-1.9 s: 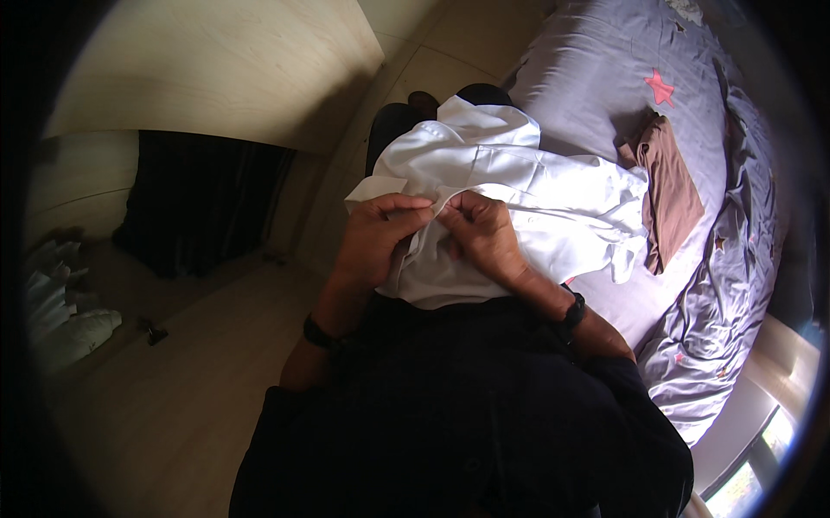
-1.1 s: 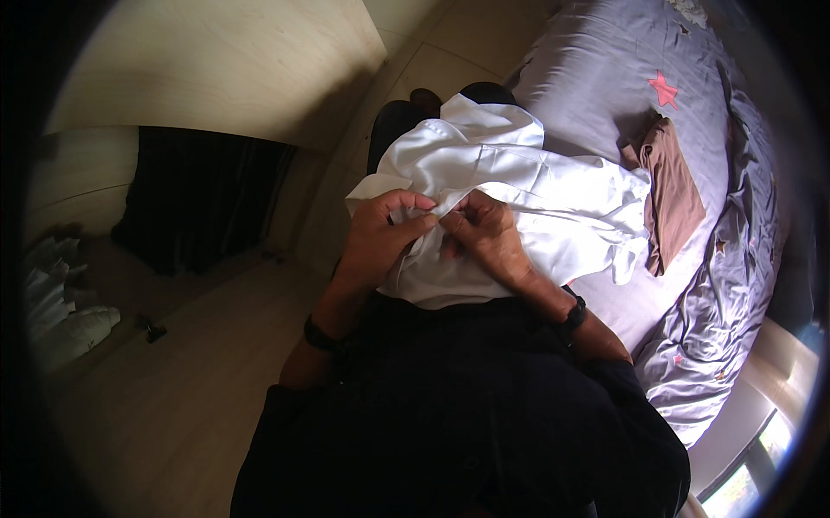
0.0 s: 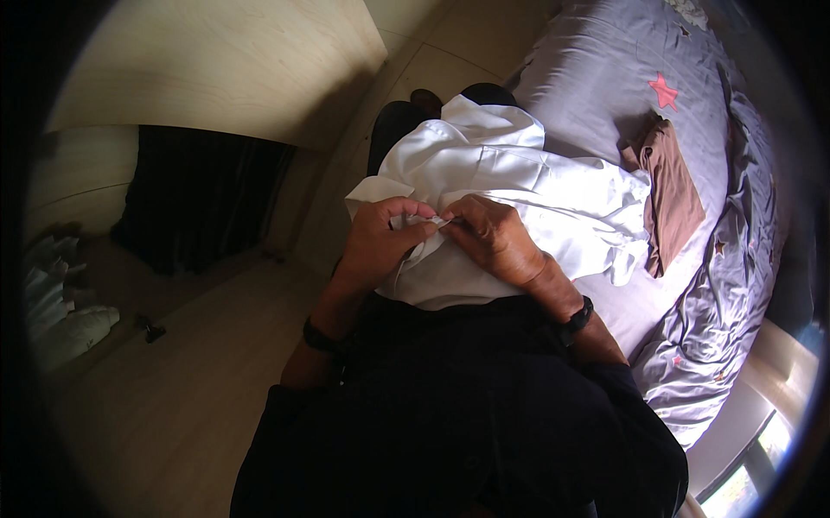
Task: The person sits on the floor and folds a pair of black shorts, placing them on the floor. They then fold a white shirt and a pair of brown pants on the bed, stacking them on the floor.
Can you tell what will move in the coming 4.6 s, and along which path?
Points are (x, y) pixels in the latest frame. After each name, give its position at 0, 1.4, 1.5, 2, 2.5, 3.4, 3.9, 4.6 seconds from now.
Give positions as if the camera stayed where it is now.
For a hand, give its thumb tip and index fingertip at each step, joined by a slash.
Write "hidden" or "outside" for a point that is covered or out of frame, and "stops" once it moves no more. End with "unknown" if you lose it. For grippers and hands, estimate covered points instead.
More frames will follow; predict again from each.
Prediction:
left hand: (431, 228)/(431, 217) (432, 220)/(428, 217) (432, 219)/(427, 217) (433, 214)/(420, 212) (427, 213)/(412, 205) (364, 211)/(363, 192) (453, 184)/(454, 174) (459, 202)/(455, 191)
right hand: (449, 229)/(449, 216) (455, 215)/(458, 199) (455, 215)/(456, 204) (456, 218)/(461, 208) (452, 218)/(459, 200) (477, 232)/(480, 217) (479, 221)/(483, 208) (479, 220)/(481, 214)

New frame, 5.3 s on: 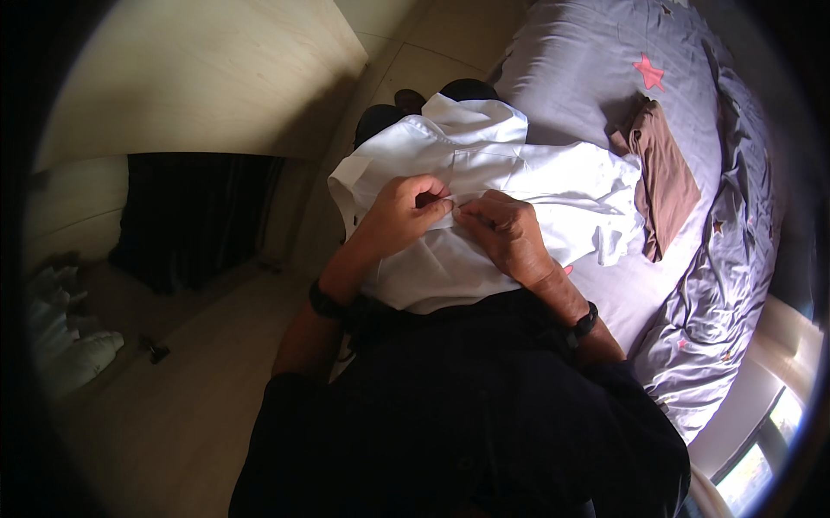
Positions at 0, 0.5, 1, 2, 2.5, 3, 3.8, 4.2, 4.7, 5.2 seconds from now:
white button-up shirt: (493, 183) (492, 185) (493, 185) (493, 183) (494, 185) (493, 185) (498, 173) (505, 195) stops
left hand: (447, 206)/(445, 203) (444, 211)/(444, 208) (447, 211)/(448, 206) (451, 217)/(452, 207) (456, 220)/(453, 213) (452, 216)/(447, 208) (459, 217)/(462, 207) (470, 224)/(469, 195) (454, 232)/(443, 207) (429, 211)/(439, 203)
right hand: (465, 221)/(467, 215) (459, 223)/(461, 218) (461, 221)/(467, 219) (467, 220)/(473, 218) (468, 224)/(473, 218) (468, 223)/(473, 218) (470, 226)/(477, 199) (532, 228)/(539, 221) (532, 247)/(531, 243) (519, 238)/(518, 233)

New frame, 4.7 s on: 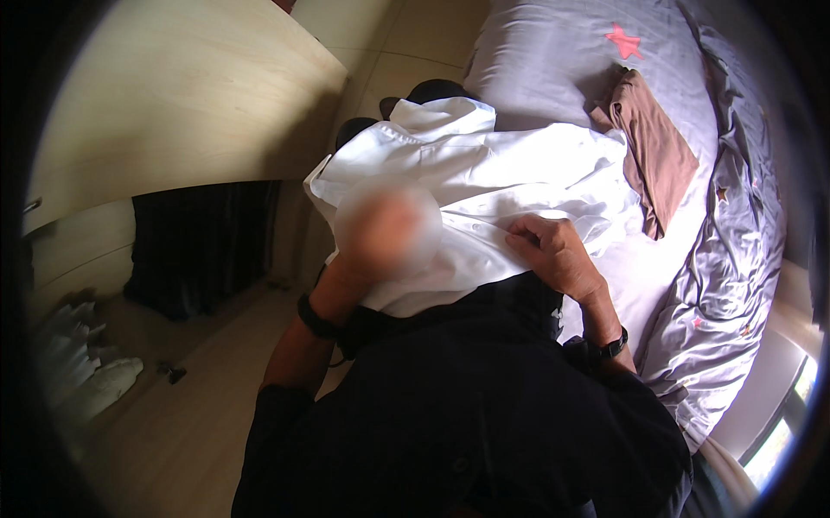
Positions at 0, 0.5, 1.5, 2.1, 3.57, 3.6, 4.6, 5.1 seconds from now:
left hand: (431, 234)/(414, 211) (404, 216)/(411, 207) (479, 191)/(475, 181) (473, 194)/(470, 189) (477, 198)/(476, 197) (477, 199)/(476, 199) (475, 208)/(481, 197) (476, 208)/(482, 199)
right hand: (514, 239)/(514, 235) (496, 232)/(496, 227) (492, 230)/(495, 220) (499, 215)/(499, 211) (488, 210)/(490, 209) (487, 210)/(490, 209) (486, 210)/(497, 190) (488, 207)/(500, 198)

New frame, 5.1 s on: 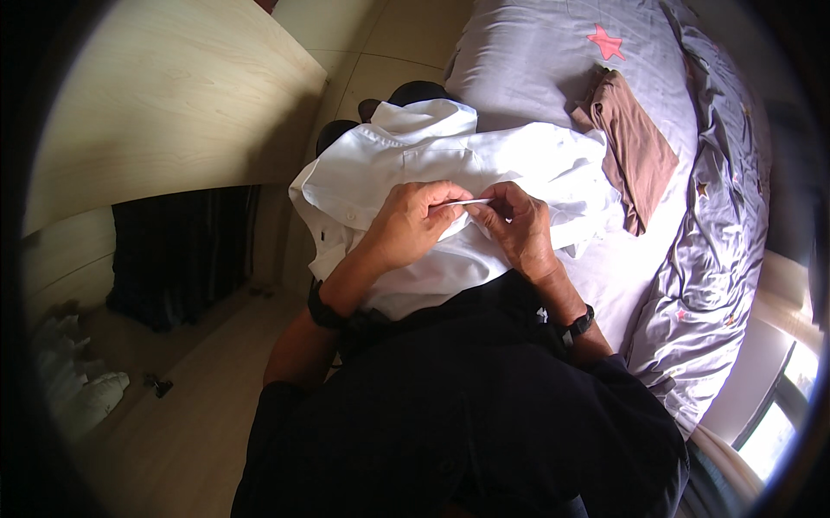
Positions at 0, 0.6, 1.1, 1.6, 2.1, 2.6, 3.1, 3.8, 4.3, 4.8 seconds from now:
left hand: (460, 209)/(465, 200) (461, 208)/(457, 204) (462, 205)/(458, 204) (456, 201)/(449, 195) (459, 208)/(456, 198) (458, 211)/(454, 200) (459, 201)/(451, 193) (451, 197)/(448, 190) (452, 202)/(450, 199) (454, 202)/(450, 200)
right hand: (471, 209)/(484, 199) (472, 215)/(486, 206) (477, 216)/(486, 202) (475, 215)/(482, 200) (472, 219)/(475, 214) (476, 216)/(475, 211) (468, 230)/(474, 214) (466, 232)/(461, 211) (469, 219)/(463, 197) (467, 218)/(466, 201)

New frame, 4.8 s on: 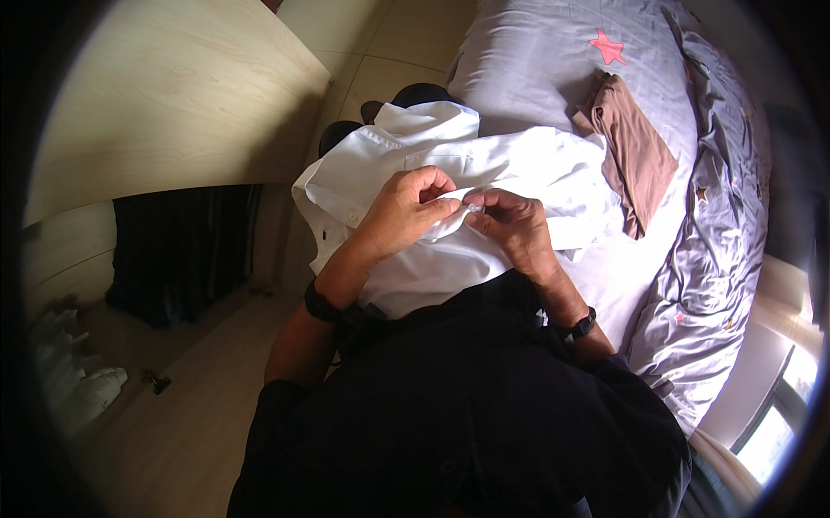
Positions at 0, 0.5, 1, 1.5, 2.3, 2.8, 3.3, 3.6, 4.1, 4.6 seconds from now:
left hand: (455, 203)/(452, 201) (457, 204)/(454, 201) (456, 203)/(452, 201) (458, 205)/(458, 202) (461, 212)/(466, 204) (458, 212)/(458, 208) (458, 213)/(454, 212) (460, 214)/(455, 211) (449, 210)/(460, 196) (422, 188)/(439, 178)
right hand: (468, 219)/(467, 203) (469, 218)/(472, 218) (470, 215)/(469, 213) (466, 217)/(467, 218) (467, 213)/(474, 208) (471, 216)/(480, 206) (474, 217)/(478, 207) (477, 214)/(480, 203) (483, 211)/(486, 200) (482, 216)/(491, 206)

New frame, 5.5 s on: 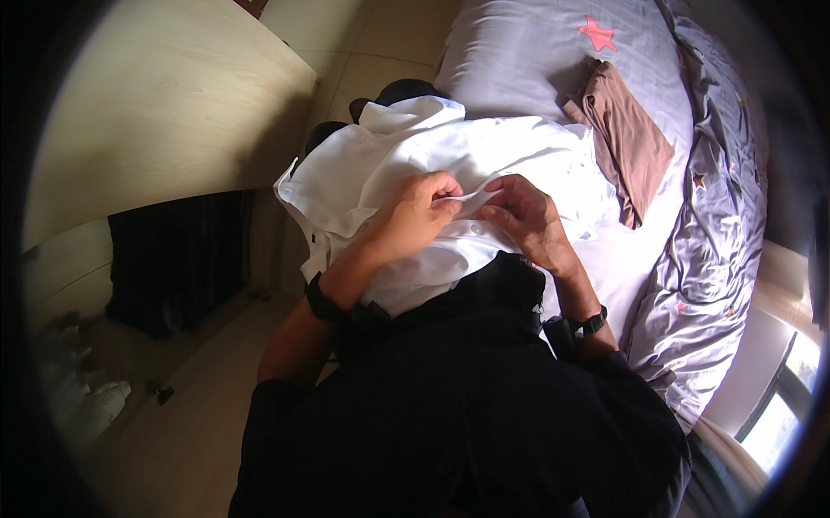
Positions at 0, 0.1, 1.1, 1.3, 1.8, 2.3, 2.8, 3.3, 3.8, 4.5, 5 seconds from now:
left hand: (458, 206)/(456, 198) (457, 200)/(453, 195) (454, 196)/(450, 197) (455, 196)/(453, 202) (458, 200)/(457, 204) (460, 202)/(458, 206) (460, 204)/(459, 205) (463, 211)/(467, 203) (461, 207)/(467, 199) (438, 201)/(449, 196) (444, 199)/(438, 195)
right hand: (487, 210)/(488, 196) (501, 211)/(503, 194) (477, 239)/(475, 227) (481, 235)/(476, 227) (476, 218)/(474, 213) (475, 214)/(477, 200) (471, 215)/(471, 193) (472, 214)/(478, 208) (475, 216)/(480, 213) (512, 223)/(518, 197) (518, 218)/(526, 206)

